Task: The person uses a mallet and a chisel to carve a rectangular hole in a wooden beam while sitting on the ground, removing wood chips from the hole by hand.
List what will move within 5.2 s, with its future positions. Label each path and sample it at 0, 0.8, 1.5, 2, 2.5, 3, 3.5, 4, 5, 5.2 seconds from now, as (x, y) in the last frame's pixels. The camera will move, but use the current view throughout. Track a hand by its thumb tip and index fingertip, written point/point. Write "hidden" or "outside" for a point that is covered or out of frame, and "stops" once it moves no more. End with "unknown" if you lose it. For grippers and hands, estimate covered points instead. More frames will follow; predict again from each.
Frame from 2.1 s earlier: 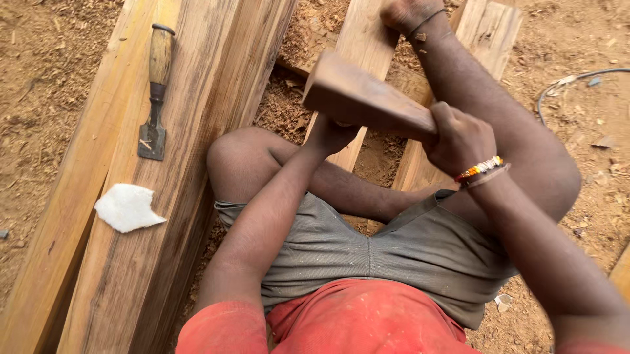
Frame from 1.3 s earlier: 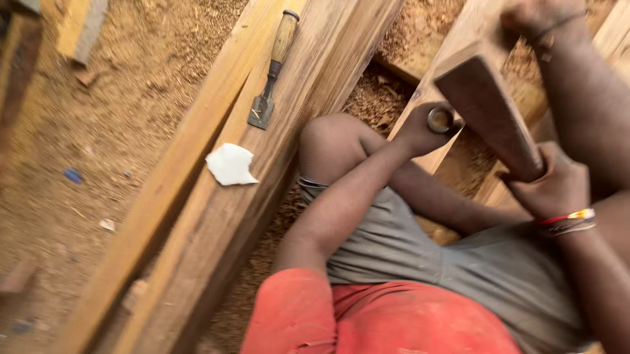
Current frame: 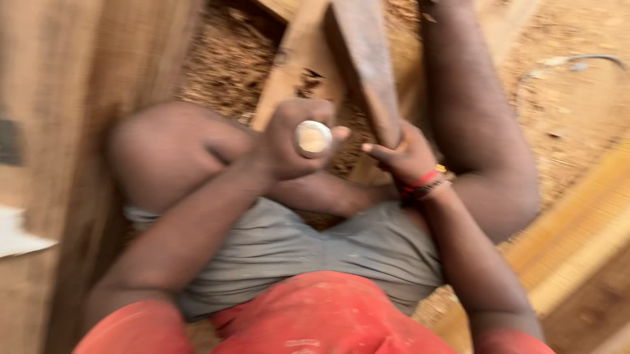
wooden mallet: (366, 59) (360, 75) (358, 70) (578, 165) (366, 62) (500, 67) (374, 44) (361, 73) (376, 93) (370, 86)
narrow chisel with metal-ringed handle: (312, 138) (210, 77) (283, 88) (316, 87) (316, 84) (319, 77) (310, 95) (196, 77) (266, 81) (267, 77)
left hand: (343, 131)/(316, 134) (248, 54)/(236, 73) (329, 88)/(303, 94) (348, 92)/(329, 98) (341, 89)/(325, 89) (342, 84)/(327, 82) (339, 95)/(320, 99) (225, 47)/(213, 67) (317, 77)/(289, 87) (315, 77)/(291, 88)
right hand: (365, 149)/(379, 136) (361, 160)/(370, 137) (361, 155)/(370, 134) (502, 159)/(529, 139) (439, 113)/(460, 103) (445, 125)/(470, 127) (373, 131)/(391, 120) (355, 139)/(377, 126) (374, 144)/(381, 123) (373, 140)/(380, 128)

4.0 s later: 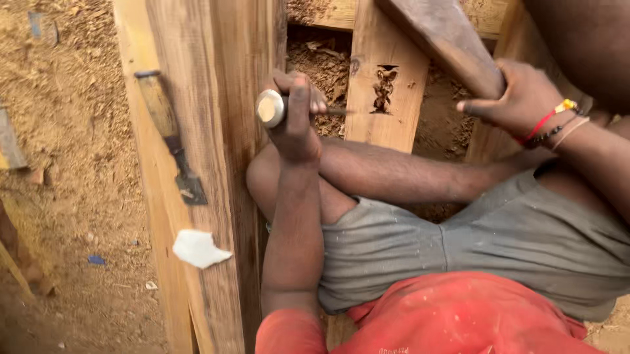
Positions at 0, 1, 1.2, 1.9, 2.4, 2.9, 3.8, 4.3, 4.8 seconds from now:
wooden mallet: (448, 39) (471, 53) (461, 48) outside (481, 1) hidden (407, 66) (391, 67) (453, 32)
narrow chisel with metal-ringed handle: (287, 109) (341, 91) (341, 87) (398, 90) (388, 45) (386, 64) hidden hidden (388, 85)
left hand: (301, 78)/(297, 97) (386, 68)/(364, 87) (384, 68)/(366, 87) (435, 83)/(408, 92) (417, 48)/(402, 56) (416, 60)/(400, 71) (416, 69)/(401, 60) (421, 73)/(405, 66) (431, 88)/(409, 42)
right hand: (460, 111)/(488, 88) (483, 110)/(487, 83) (480, 106)/(488, 88) (587, 79)/(605, 55) (571, 32)/(604, 9) outside (518, 75)/(530, 53) (507, 71)/(515, 55) (494, 88)/(525, 79)

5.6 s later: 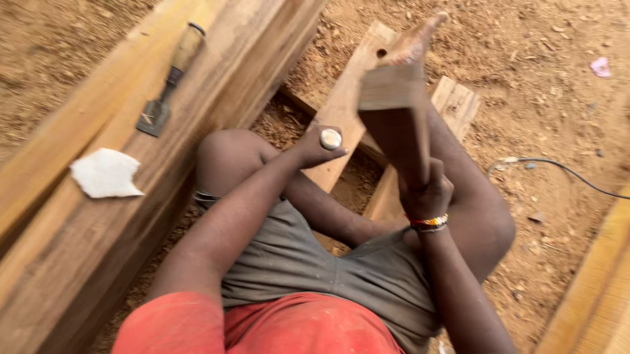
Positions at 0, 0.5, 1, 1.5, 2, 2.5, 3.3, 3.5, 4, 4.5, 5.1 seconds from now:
wooden mallet: (399, 123) (367, 128) (337, 134) (375, 125) (375, 126) (377, 128) (375, 126) (372, 127) (373, 157) (385, 156) (375, 157)
narrow chisel with metal-ringed handle: (330, 140) (327, 140) (328, 141) (330, 142) (336, 130) (335, 132) (286, 129) (268, 103) (290, 105) (294, 105) (314, 109)
left hand: (348, 153)/(338, 147) (344, 152)/(336, 146) (342, 156)/(338, 143) (347, 152)/(336, 151) (351, 135)/(342, 136) (352, 131)/(339, 139) (314, 109)/(302, 118) (291, 91)/(279, 102) (314, 104)/(302, 106) (327, 110)/(312, 109) (337, 118)/(331, 100)
right hand: (403, 170)/(419, 163) (390, 171)/(404, 164) (392, 158)/(398, 151) (369, 177)/(377, 175) (369, 176)/(377, 175) (374, 177)/(385, 176) (373, 177)/(382, 174) (369, 180)/(377, 177) (368, 189)/(375, 185) (375, 191)/(380, 183) (372, 188)/(377, 180)

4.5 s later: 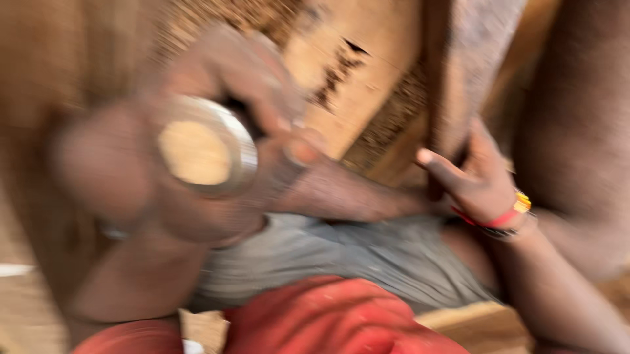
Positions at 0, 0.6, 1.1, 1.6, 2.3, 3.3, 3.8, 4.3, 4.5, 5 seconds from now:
wooden mallet: (468, 69) (446, 61) (446, 34) outside outside outside (414, 34) (429, 25) (421, 45) (424, 27)
narrow chisel with metal-ringed handle: (209, 146) (286, 125) (294, 125) (332, 229) (344, 168) (342, 167) (336, 179) (335, 180) (344, 180) (348, 183)
left hand: (329, 139)/(278, 131) (362, 132)/(345, 79) (370, 149)/(326, 102) (366, 228)/(361, 230) (367, 199)/(357, 207) (365, 202)/(349, 208) (356, 205)/(352, 203) (363, 200)/(356, 197) (371, 204)/(358, 201) (390, 217)/(358, 202)
right hand: (422, 157)/(436, 124) (418, 140)/(433, 107) (414, 119)/(432, 97) (407, 118)/(429, 96) (395, 127)/(419, 103) (396, 127)/(421, 102) (383, 128)/(404, 107) (390, 130)/(420, 93) (396, 133)/(424, 109) (397, 133)/(423, 111)

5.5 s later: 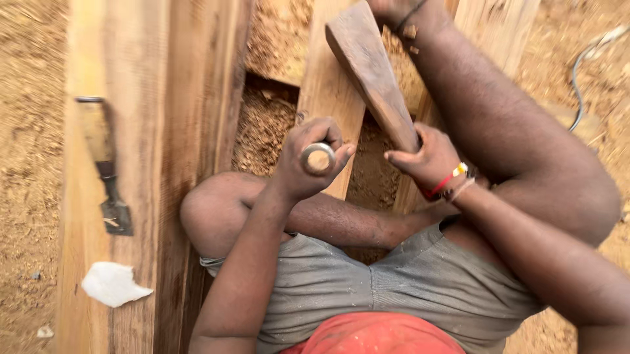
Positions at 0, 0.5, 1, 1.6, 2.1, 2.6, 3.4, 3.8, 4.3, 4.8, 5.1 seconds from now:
wooden mallet: (372, 74) outside (343, 123) hidden (381, 68) outside (406, 63) outside (542, 31) (533, 42) (524, 39)
narrow chisel with metal-ringed handle: (317, 157) (329, 101) (328, 90) (327, 75) (325, 82) (323, 90) (326, 72) (326, 80) (332, 80) (328, 86) (326, 90)
left hand: (353, 149)/(333, 148) (353, 109)/(342, 91) (356, 94)/(353, 79) (361, 79)/(348, 84) (355, 70)/(347, 70) (356, 88)/(340, 98) (355, 79)/(349, 77) (356, 89)/(349, 77) (362, 92)/(354, 85) (359, 91)/(347, 93) (358, 94)/(345, 101)
right hand: (387, 156)/(405, 139) outside (341, 20)/outside unknown

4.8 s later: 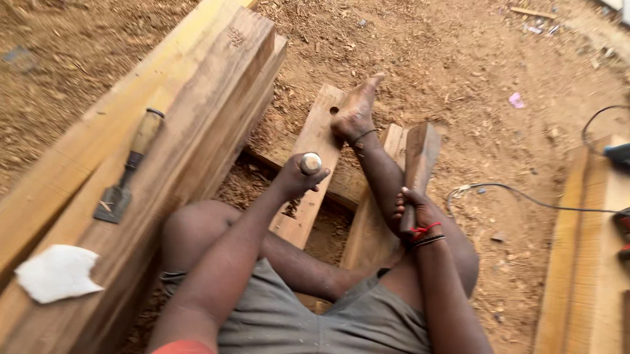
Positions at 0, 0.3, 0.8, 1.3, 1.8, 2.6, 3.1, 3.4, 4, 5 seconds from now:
wooden mallet: (419, 167) (415, 167) (413, 167) (408, 172) (409, 167) (409, 167) (543, 169) (515, 178) (365, 159) (400, 146)
left hand: (329, 171)/(321, 172) (328, 172)/(319, 175) (328, 171)/(318, 176) (324, 175)/(314, 177) (326, 173)/(317, 175) (326, 173)/(317, 176) (328, 171)/(319, 175) (329, 172)/(320, 173) (333, 169)/(325, 169) (335, 169)/(331, 163)
right hand: (400, 183)/(397, 189) (397, 187)/(396, 192) (396, 189)/(396, 194) (387, 193)/(389, 199) (391, 191)/(393, 199) (390, 193)/(392, 195) (450, 198)/(470, 173) (475, 170)/(484, 146) (378, 211)/(394, 204) (375, 205)/(387, 202)

